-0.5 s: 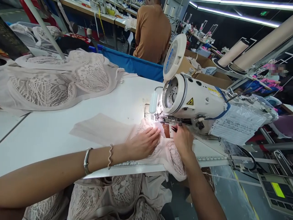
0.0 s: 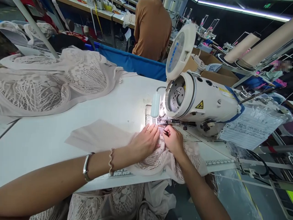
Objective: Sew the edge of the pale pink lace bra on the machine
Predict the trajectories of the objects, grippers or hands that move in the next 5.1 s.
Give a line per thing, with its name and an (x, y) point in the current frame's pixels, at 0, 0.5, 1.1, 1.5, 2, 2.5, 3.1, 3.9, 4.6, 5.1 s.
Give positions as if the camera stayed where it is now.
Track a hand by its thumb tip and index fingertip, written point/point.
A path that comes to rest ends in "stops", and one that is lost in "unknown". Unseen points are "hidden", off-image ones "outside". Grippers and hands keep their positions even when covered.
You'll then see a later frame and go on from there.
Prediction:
pale pink lace bra: (161, 159) (158, 160) (154, 154) (155, 154) (156, 158) (156, 160) (155, 160) (158, 158) (157, 148) (157, 148)
small black thread snips: (166, 133) (165, 133) (164, 136) (164, 135) (164, 135) (163, 137) (159, 139) (165, 138) (163, 134) (170, 144)
left hand: (160, 141)/(158, 132) (161, 147)/(159, 129) (141, 112)/(144, 112) (151, 130)/(156, 128) (156, 136)/(154, 133) (160, 142)/(159, 131) (159, 142)/(159, 128) (153, 144)/(159, 138) unknown
right hand: (164, 131)/(165, 134) (164, 131)/(165, 134) (163, 133)/(163, 135) (163, 132)/(163, 134) (163, 132)/(164, 134) (165, 131)/(161, 132) (166, 135)/(159, 126) (167, 136)/(161, 129) (167, 133)/(160, 131) (169, 141)/(165, 137)

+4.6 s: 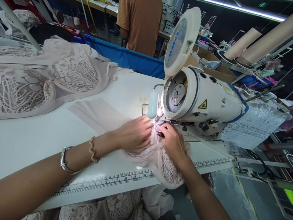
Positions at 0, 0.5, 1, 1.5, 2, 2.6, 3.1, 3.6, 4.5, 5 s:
pale pink lace bra: (155, 150) (155, 150) (156, 147) (157, 144) (157, 141) (157, 141) (158, 136) stops
small black thread snips: (161, 134) (168, 145) (164, 139) (165, 138) (166, 136) (167, 137) (168, 137) (167, 136) (167, 136) (168, 134)
right hand: (165, 133)/(158, 131) (167, 142)/(164, 138) (169, 139)/(157, 127) (168, 135)/(157, 128) (165, 130)/(156, 129) (174, 137)/(160, 132) (171, 135)/(159, 128) (169, 133)/(158, 128) (170, 136)/(160, 128) (165, 131)/(165, 128)

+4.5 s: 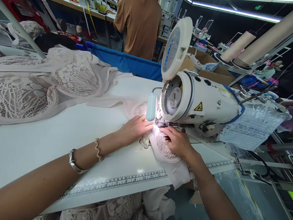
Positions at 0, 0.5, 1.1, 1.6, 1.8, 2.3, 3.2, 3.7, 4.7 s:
pale pink lace bra: (156, 134) (157, 136) (158, 143) (158, 143) (156, 143) (152, 142) (150, 152) (146, 146) (143, 142)
left hand: (148, 126)/(148, 131) (144, 124)/(148, 130) (151, 140)/(155, 131) (150, 139)/(155, 131) (149, 135)/(155, 131) (146, 128)/(153, 129) (156, 140)/(156, 141) (155, 137)/(154, 139) (150, 130)/(148, 134)
right hand: (170, 138)/(159, 130) (164, 133)/(165, 130) (166, 132)/(164, 130) (171, 138)/(158, 129) (171, 138)/(158, 128) (170, 137)/(158, 129) (169, 135)/(160, 138) (169, 136)/(158, 136) (163, 135)/(154, 134)

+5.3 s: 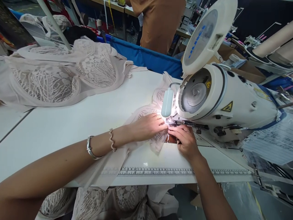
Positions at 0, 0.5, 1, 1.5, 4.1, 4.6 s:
pale pink lace bra: (153, 136) (153, 124) (151, 117) (149, 117) (144, 105) (146, 147)
small black thread snips: (178, 141) (180, 143) (181, 141) hidden hidden (162, 146)
right hand: (177, 133)/(167, 132) (177, 134)/(170, 139) (182, 133)/(174, 140) (181, 133)/(169, 133) (182, 119)/(180, 119) (154, 147)/(159, 146)

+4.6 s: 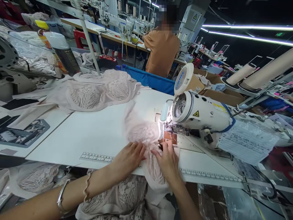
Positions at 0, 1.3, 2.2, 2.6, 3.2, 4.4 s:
pale pink lace bra: (147, 147) outside outside outside outside (152, 197)
small black thread snips: (161, 147) (182, 195) (190, 197) (189, 199) hidden hidden
left hand: (140, 153)/(144, 147) (143, 193)/(123, 191) (144, 193)/(124, 190) (144, 193)/(124, 191) (158, 164)/(157, 166) (151, 201)/(149, 207)
right hand: (154, 147)/(158, 148) (169, 203)/(180, 203) (182, 206)/(183, 211) (186, 213)/(183, 211) outside (173, 178)/(163, 176)

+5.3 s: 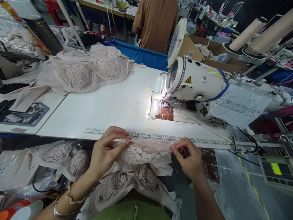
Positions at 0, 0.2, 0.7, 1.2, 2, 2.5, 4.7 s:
pale pink lace bra: (146, 154) (147, 154) (155, 163) (160, 166) (160, 162) (161, 160) (134, 174)
small black thread snips: (183, 152) (183, 148) (204, 157) (182, 158) hidden hidden hidden
left hand: (130, 140)/(131, 142) (131, 140)/(131, 141) (138, 154)/(136, 154) (159, 156)/(156, 164) (156, 157)/(149, 159) (166, 150)/(163, 156) (118, 168)/(118, 180)
right hand: (173, 145)/(176, 151) (172, 143)/(170, 144) (185, 161)/(189, 163) (165, 159)/(170, 155) (171, 149)/(179, 154) (177, 143)/(173, 148) (190, 166)/(185, 172)

